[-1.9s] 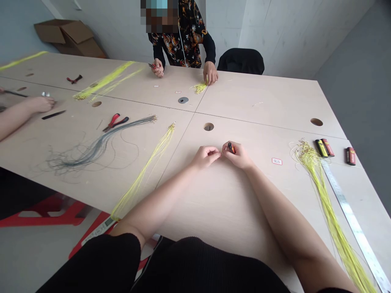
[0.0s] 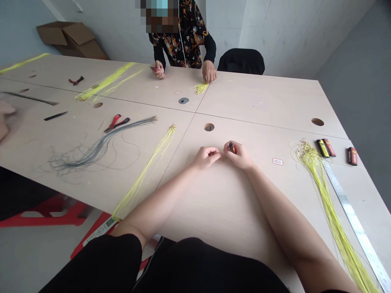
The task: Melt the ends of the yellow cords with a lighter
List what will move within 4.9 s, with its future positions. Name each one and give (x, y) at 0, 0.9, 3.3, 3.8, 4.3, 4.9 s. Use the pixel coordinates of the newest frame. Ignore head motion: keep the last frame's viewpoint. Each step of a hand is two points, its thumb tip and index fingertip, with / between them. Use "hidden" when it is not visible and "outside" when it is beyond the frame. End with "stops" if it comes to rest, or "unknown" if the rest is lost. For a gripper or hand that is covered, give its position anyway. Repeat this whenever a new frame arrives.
red and black lighter: (233, 147) (241, 147) hidden hidden (329, 247) (231, 162)
left hand: (221, 155)/(218, 160) (217, 146)/(216, 151) (224, 149)/(222, 156) (225, 150)/(224, 157) (227, 149)/(224, 157) (224, 150)/(224, 157)
right hand: (225, 151)/(226, 152) (241, 137)/(241, 150) unknown

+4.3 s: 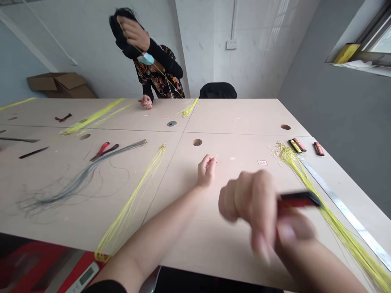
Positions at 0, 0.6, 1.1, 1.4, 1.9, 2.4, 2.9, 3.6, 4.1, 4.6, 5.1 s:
red and black lighter: (296, 200) (220, 168) (220, 171) (221, 169) stops
right hand: (253, 186)/(257, 199) (217, 157)/(219, 172) (215, 161)/(220, 174) (217, 159)/(221, 172) (219, 157)/(218, 168) (216, 160)/(219, 173) (216, 158)/(220, 173) (216, 160)/(221, 175) (216, 159)/(221, 170) stops

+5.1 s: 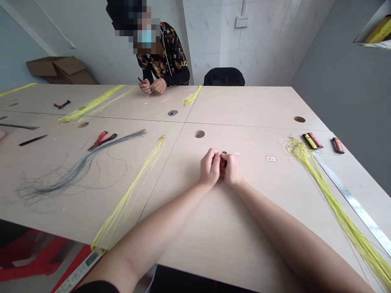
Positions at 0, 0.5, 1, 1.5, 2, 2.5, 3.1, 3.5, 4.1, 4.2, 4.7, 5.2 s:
red and black lighter: (224, 164) (238, 154) (236, 155) (234, 155) (233, 154) (235, 155) (235, 155) (233, 155) (233, 155) (233, 155) (233, 154) (230, 156)
right hand: (220, 153)/(225, 165) (223, 151)/(223, 153) (221, 150)/(221, 155) (221, 150)/(222, 154) (222, 150)/(223, 155) (221, 152)/(222, 152) (222, 150)/(222, 154) (221, 150)/(223, 154) (221, 150)/(222, 154) (221, 150)/(222, 154) (221, 153)/(221, 151) (219, 156)/(219, 154)

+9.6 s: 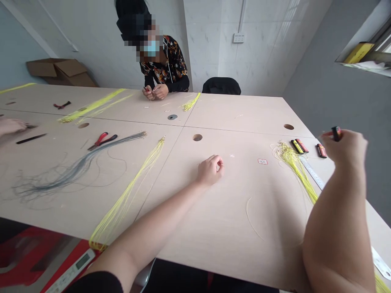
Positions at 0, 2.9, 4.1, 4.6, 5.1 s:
red and black lighter: (336, 133) (259, 190) hidden (268, 210) (253, 155)
single thin yellow cord: (252, 226) (265, 241) hidden hidden hidden
right hand: (329, 138)/(325, 141) (253, 194)/(265, 199) unknown

